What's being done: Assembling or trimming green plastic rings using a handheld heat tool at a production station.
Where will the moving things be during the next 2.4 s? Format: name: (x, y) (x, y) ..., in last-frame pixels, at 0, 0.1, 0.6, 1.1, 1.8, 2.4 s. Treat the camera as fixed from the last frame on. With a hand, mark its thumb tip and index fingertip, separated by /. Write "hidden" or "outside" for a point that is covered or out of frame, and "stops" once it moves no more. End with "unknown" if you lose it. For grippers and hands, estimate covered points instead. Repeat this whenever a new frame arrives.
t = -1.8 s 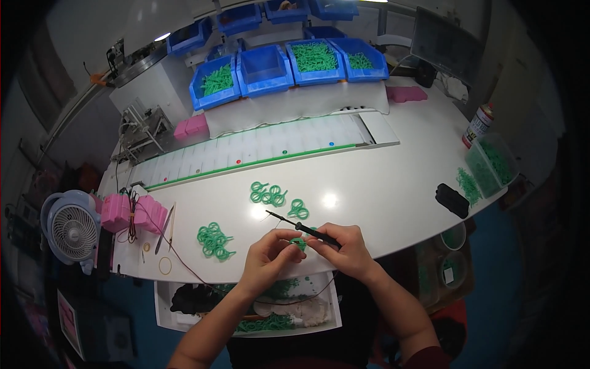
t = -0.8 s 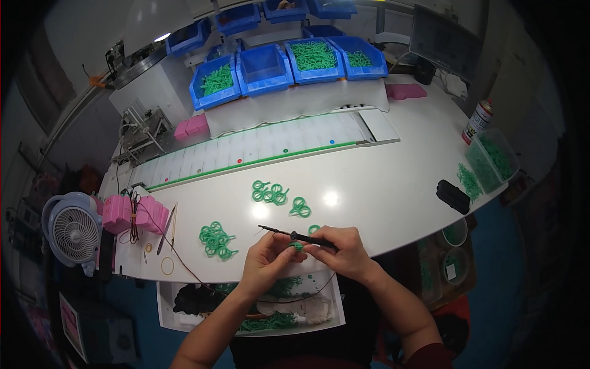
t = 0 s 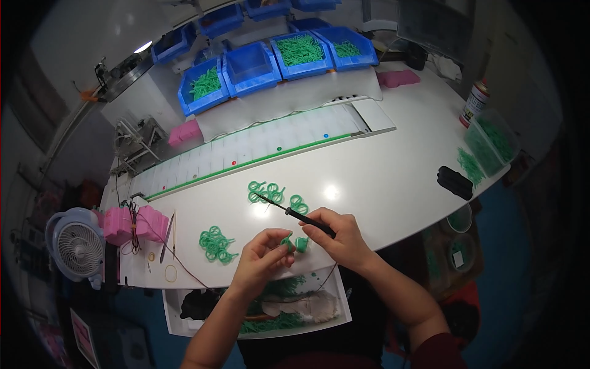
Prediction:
black soldering iron: (296, 214) (302, 218) (345, 232) (344, 235) (338, 243) (314, 236)
green plastic ring with stem: (287, 244) (278, 241) (266, 233) stops
left hand: (286, 248)/(290, 236) (277, 245)/(280, 232) (263, 237)/(266, 226) stops
right hand: (306, 229)/(309, 225) (318, 226)/(320, 224) (362, 236)/(363, 233) (360, 238)/(361, 234) (354, 245)/(358, 241) (331, 243)/(332, 238)

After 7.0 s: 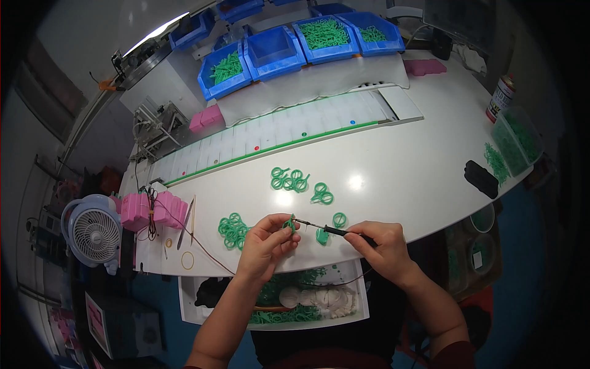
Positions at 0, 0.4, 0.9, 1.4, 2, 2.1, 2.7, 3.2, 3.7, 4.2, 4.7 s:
black soldering iron: (332, 230) (333, 229) (335, 227) (336, 225) (337, 224) (337, 224) (337, 225) (344, 221) (344, 221) (345, 220) (370, 202)
green plastic ring with stem: (289, 226) (289, 226) (289, 226) (288, 224) (285, 223) (285, 223) (290, 225) (283, 227) (280, 228) (271, 231) (245, 248)
left hand: (289, 230)/(289, 219) (289, 230)/(288, 219) (289, 230)/(289, 219) (289, 231)/(289, 217) (287, 230)/(288, 213) (287, 231)/(288, 212) (290, 230)/(293, 215) (275, 221)/(285, 218) (274, 222)/(283, 219) (267, 226)/(271, 222) (317, 233)/(311, 224)
right hand: (348, 238)/(350, 233) (351, 236)/(351, 232) (352, 235)/(352, 231) (354, 233)/(354, 230) (355, 234)/(355, 230) (354, 234)/(354, 230) (354, 233)/(355, 229) (361, 227)/(361, 226) (359, 229)/(360, 227) (362, 227)/(362, 226) (382, 211)/(376, 214)

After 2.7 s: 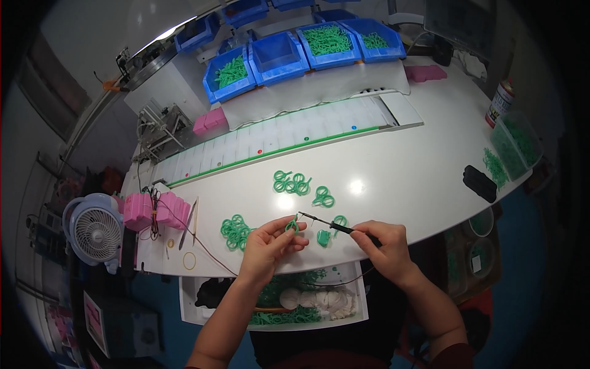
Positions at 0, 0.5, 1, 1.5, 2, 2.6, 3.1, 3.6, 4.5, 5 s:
black soldering iron: (338, 227) (345, 224) (345, 224) (345, 223) (370, 205) (377, 194) (342, 203) (324, 223) (332, 204) (357, 221)
green plastic ring with stem: (292, 227) (285, 229) (282, 230) (273, 232) (247, 249) stops
green plastic ring with stem: (339, 221) (339, 221) (339, 221) (339, 221) (339, 221) (331, 212) (322, 225) (318, 240) (313, 236) (298, 230)
left hand: (292, 231)/(295, 218) (278, 223)/(287, 220) (276, 223)/(285, 221) (270, 228)/(273, 224) (319, 235)/(313, 226) (333, 212)/(328, 218) (311, 228)/(317, 229) (314, 240)/(318, 229) (309, 241)/(315, 227) (295, 233)/(298, 222)
right hand: (355, 235)/(356, 231) (361, 229)/(361, 229) (359, 231)/(361, 230) (362, 230)/(362, 229) (382, 214)/(376, 217) (374, 219)/(376, 220) (333, 235)/(340, 230) (328, 249)/(337, 241) (338, 225)/(343, 223) (373, 229)/(374, 231)

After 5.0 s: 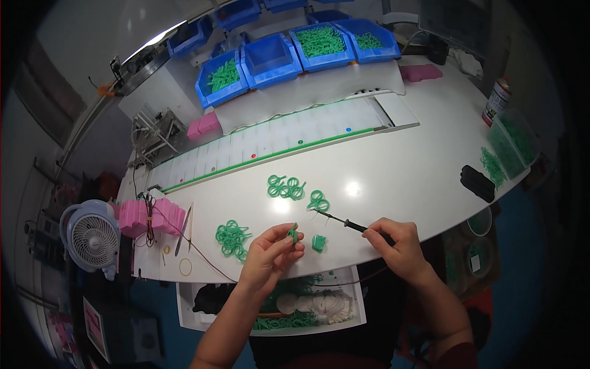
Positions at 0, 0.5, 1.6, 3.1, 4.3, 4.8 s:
black soldering iron: (353, 225) (354, 236) (354, 243) (338, 238) stops
right hand: (369, 233)/(370, 235) (370, 242)/(372, 240) (371, 246)/(375, 245) (354, 245)/(356, 243) stops

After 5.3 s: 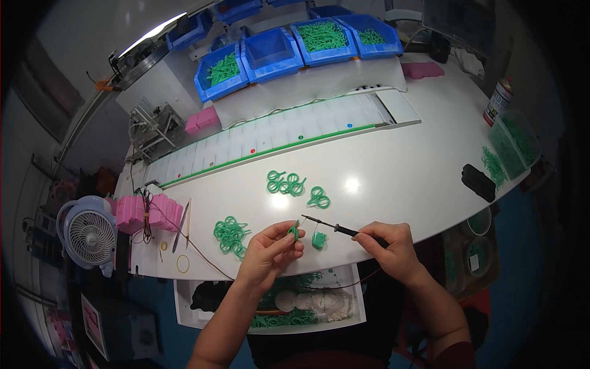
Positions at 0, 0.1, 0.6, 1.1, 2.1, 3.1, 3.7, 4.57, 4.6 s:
black soldering iron: (343, 230) (344, 229) (359, 217) (365, 214) (339, 202) (339, 212) (318, 224) stops
green plastic ring with stem: (294, 232) (294, 231) (247, 236) hidden hidden hidden hidden hidden hidden
green plastic ring with stem: (324, 201) (324, 201) (324, 201) (323, 203) (329, 234) (297, 243) (310, 250) stops
left hand: (292, 237)/(295, 223) (292, 237)/(295, 223) (254, 245)/(249, 227) (309, 208)/(307, 201) (321, 241)/(313, 225) (293, 246)/(294, 235) (304, 255)/(306, 244) stops
right hand: (360, 237)/(358, 237) (360, 236)/(359, 237) (371, 227)/(366, 231) (377, 221)/(368, 228) (336, 229)/(337, 233) (341, 239)/(342, 235) (323, 252)/(325, 247) stops

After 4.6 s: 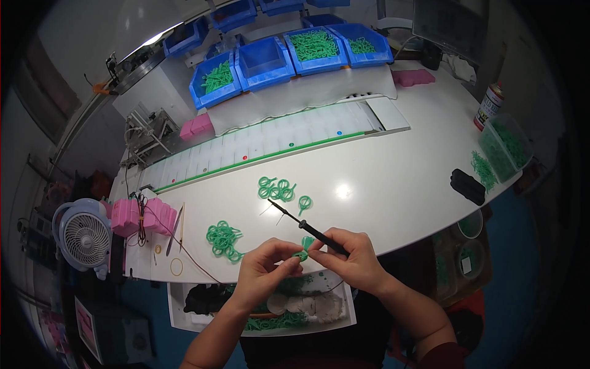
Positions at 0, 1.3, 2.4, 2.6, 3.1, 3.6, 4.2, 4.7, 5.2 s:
black soldering iron: (310, 229) (308, 239) (339, 246) (334, 253) (337, 256) (333, 255) stops
green plastic ring with stem: (301, 256) (303, 261) (290, 266) (290, 267) stops
left hand: (297, 261)/(299, 249) (303, 268)/(304, 255) (288, 270)/(290, 261) (289, 271)/(292, 263) (288, 272)/(292, 263) (290, 273)/(293, 266) stops
right hand: (314, 256)/(315, 252) (318, 260)/(318, 253) (355, 248)/(355, 247) (351, 253)/(352, 251) (354, 255)/(354, 252) (351, 253)/(350, 251) stops

